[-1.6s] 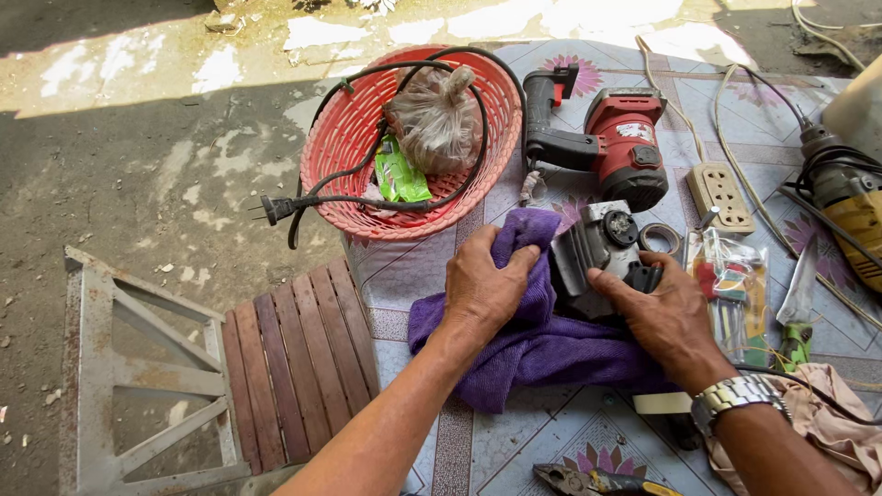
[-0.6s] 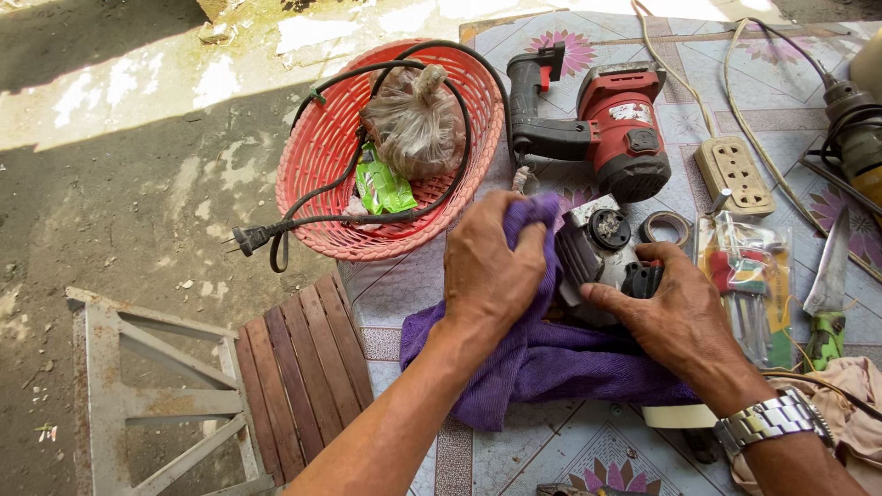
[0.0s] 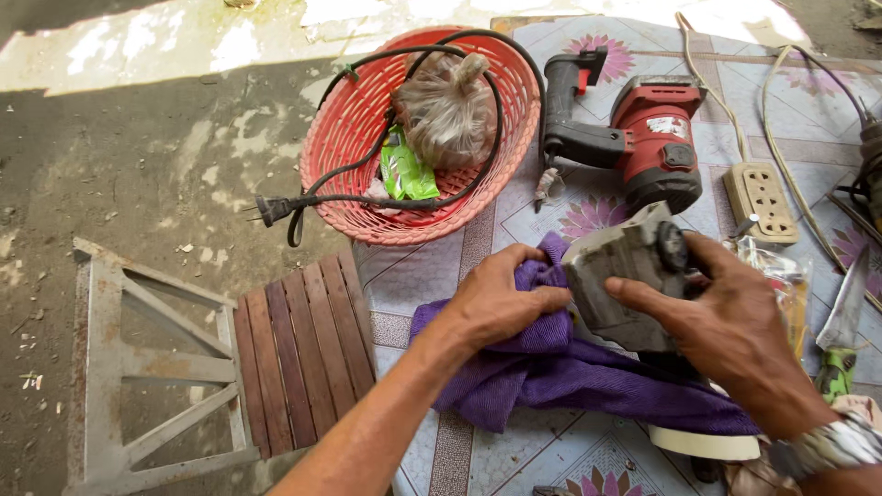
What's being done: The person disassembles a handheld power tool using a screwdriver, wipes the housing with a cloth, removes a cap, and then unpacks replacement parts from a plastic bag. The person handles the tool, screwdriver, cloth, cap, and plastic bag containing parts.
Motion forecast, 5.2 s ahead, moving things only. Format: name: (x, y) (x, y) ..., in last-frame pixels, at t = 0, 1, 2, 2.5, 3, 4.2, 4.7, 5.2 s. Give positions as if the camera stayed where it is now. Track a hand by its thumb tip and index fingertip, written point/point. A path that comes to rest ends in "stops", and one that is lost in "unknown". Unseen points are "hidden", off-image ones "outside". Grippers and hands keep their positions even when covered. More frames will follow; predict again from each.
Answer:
gray and black hammer drill gearbox: (631, 280) (589, 267) (598, 297) (599, 310) (616, 305) (623, 285) (631, 288) (625, 282)
purple cloth: (537, 351) (511, 357) (540, 369) (544, 389) (547, 380) (557, 340) (566, 340) (559, 334)
left hand: (561, 302)/(539, 258) (505, 261)/(485, 245) (551, 267)/(559, 232) (563, 275)/(572, 238) (566, 285)/(562, 261) (616, 236)/(580, 223) (625, 216)/(574, 215) (602, 208)/(556, 207)
right hand: (611, 294)/(649, 259) (560, 272)/(620, 226) (582, 344)/(620, 312) (575, 340)/(638, 293) (604, 322)/(644, 274) (636, 290)/(658, 263) (640, 295)/(660, 263) (631, 298)/(655, 253)

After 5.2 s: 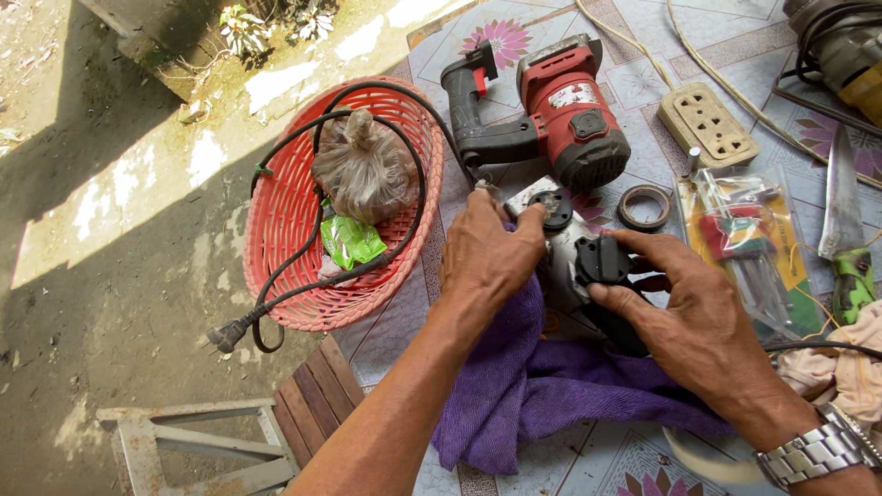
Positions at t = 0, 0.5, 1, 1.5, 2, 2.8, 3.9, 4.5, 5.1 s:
gray and black hammer drill gearbox: (590, 276) (576, 279) (575, 290) (566, 298) (575, 297) (576, 293) (590, 295) (596, 291) (590, 282)
purple cloth: (517, 372) (507, 372) (504, 371) (505, 374) (497, 371) (516, 388) stops
left hand: (539, 207)/(499, 216) (509, 215)/(482, 235) (505, 219)/(480, 241) (512, 218)/(487, 238) (506, 259)/(506, 267) (533, 288)/(515, 232) (579, 303)/(554, 228) (577, 299)/(554, 240) (574, 301)/(514, 186)
right hand: (598, 295)/(613, 235) (569, 301)/(583, 229) (587, 322)/(616, 300) (556, 332)/(589, 301) (568, 308)/(567, 311) (571, 296)/(566, 305) (599, 307)/(581, 302) (586, 321)/(618, 283) (576, 274)/(632, 241)

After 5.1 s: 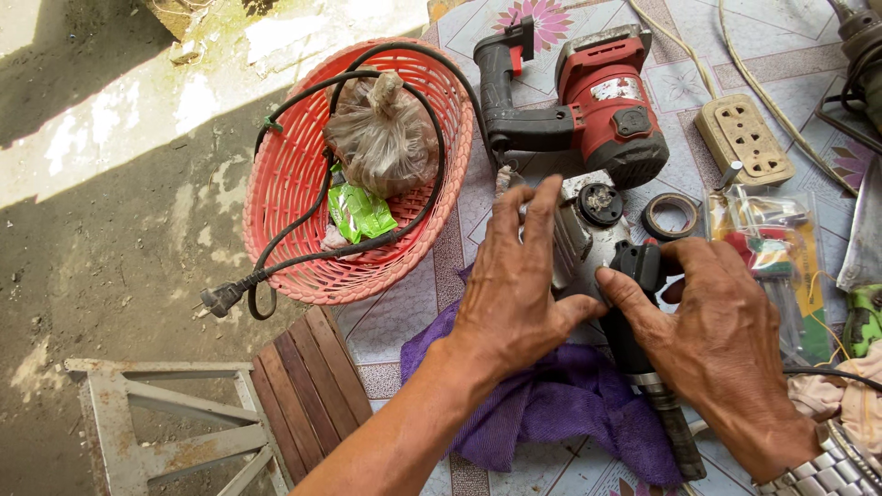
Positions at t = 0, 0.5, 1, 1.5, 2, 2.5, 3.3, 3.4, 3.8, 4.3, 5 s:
gray and black hammer drill gearbox: (620, 292) (619, 288) (629, 289) (634, 295) (628, 299) (622, 296) (609, 286) (608, 286) (609, 280) stops
left hand: (600, 310)/(553, 181) (608, 289)/(575, 161) (616, 306)/(569, 166) (622, 315)/(570, 167) (618, 316)/(575, 173) (612, 322)/(556, 178) (594, 303)/(518, 174) (593, 301)/(518, 173) stops
right hand: (604, 281)/(665, 251) (596, 267)/(653, 256) (605, 287)/(652, 241) (639, 307)/(636, 232) (613, 305)/(659, 259) (612, 314)/(643, 258) (607, 293)/(624, 231) (605, 289)/(630, 231) (599, 290)/(620, 225) (595, 279)/(605, 215) (593, 277)/(608, 217)

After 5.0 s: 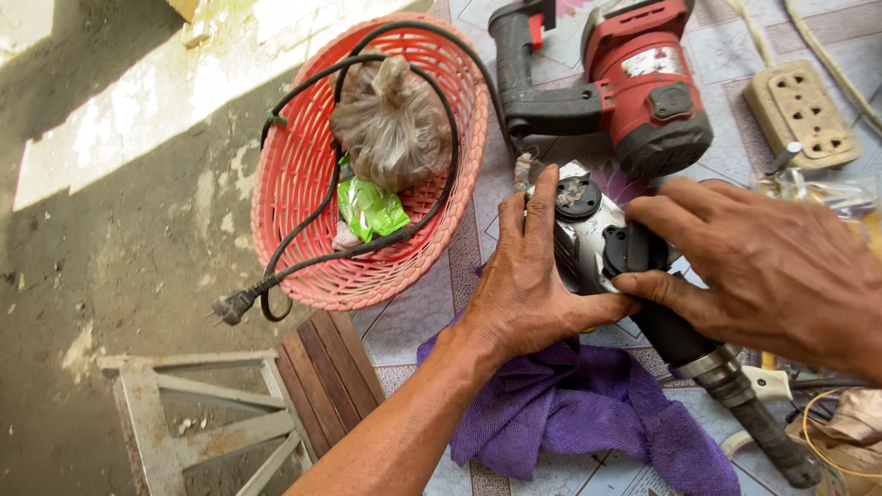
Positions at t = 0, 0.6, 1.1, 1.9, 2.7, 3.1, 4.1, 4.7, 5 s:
gray and black hammer drill gearbox: (642, 287) (648, 290) (653, 292) (656, 290) (649, 299) (651, 307) stops
left hand: (630, 311)/(545, 164) (633, 311)/(565, 164) (640, 317)/(567, 164) (639, 318)/(581, 162) (637, 336)/(579, 176) (644, 338)/(574, 183) (639, 342)/(572, 187) (647, 339)/(573, 183) (650, 332)/(593, 178)
right hand: (624, 287)/(641, 217) (621, 284)/(649, 230) (643, 297)/(682, 232) (635, 298)/(694, 247) (645, 324)/(659, 265) (647, 325)/(648, 257) (672, 327)/(700, 277) (654, 327)/(658, 255) (644, 320)/(677, 256)

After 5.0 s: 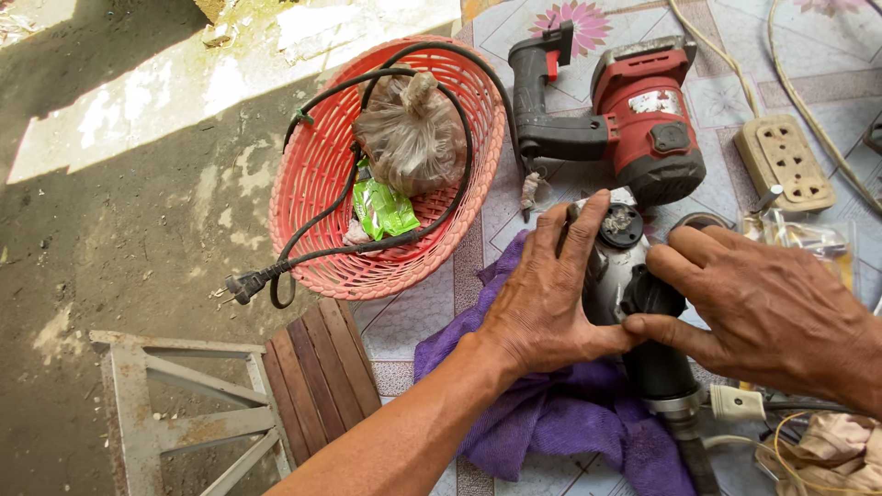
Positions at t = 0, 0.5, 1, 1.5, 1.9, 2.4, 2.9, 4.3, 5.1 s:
gray and black hammer drill gearbox: (645, 314) (643, 309) (629, 292) (637, 291) (633, 266) (688, 301) (710, 433) (664, 453) outside
left hand: (640, 336)/(597, 192) (627, 328)/(585, 186) (615, 315)/(551, 181) (628, 292)/(557, 176) (602, 179)/(567, 194) (564, 303)/(604, 313) (526, 440)/(557, 468) outside/(672, 490) outside/(668, 258)
right hand: (635, 327)/(666, 272) (646, 311)/(682, 265) (634, 334)/(666, 329) (669, 370)/(682, 371) (690, 355)/(723, 307) outside/(791, 153) (842, 309)/(698, 292) (676, 336)/(625, 311) unknown

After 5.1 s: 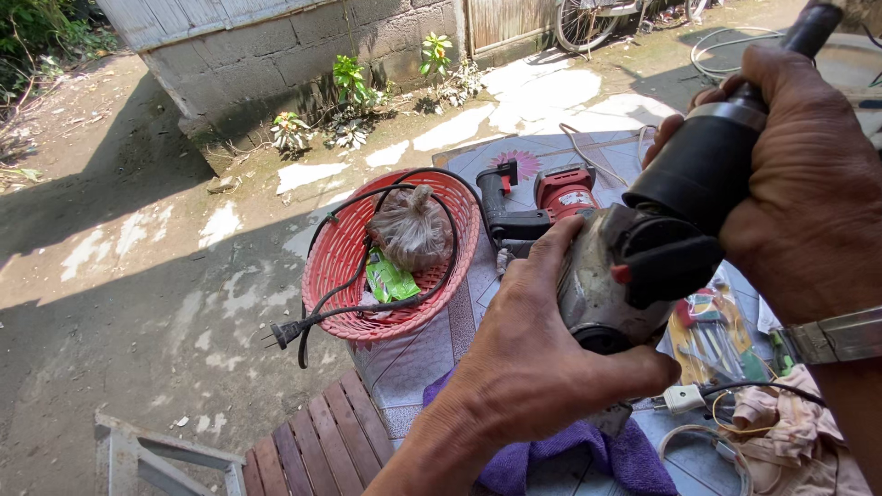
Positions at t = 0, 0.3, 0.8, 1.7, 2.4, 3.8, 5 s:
gray and black hammer drill gearbox: (664, 227) (659, 267) (647, 310) (631, 283) (626, 249) (628, 261) (621, 231)
left hand: (667, 378)/(581, 227) (674, 394)/(596, 251) (651, 413)/(602, 287) (616, 360)/(619, 294) (618, 350)/(575, 231) (624, 352)/(553, 240) (626, 321)/(557, 209)
right hand: (754, 56)/(724, 86) (757, 84)/(684, 120) (662, 218)/(627, 229) (694, 141)/(643, 172) (692, 92)/(636, 128) (705, 139)/(637, 168) (737, 88)/(648, 128)

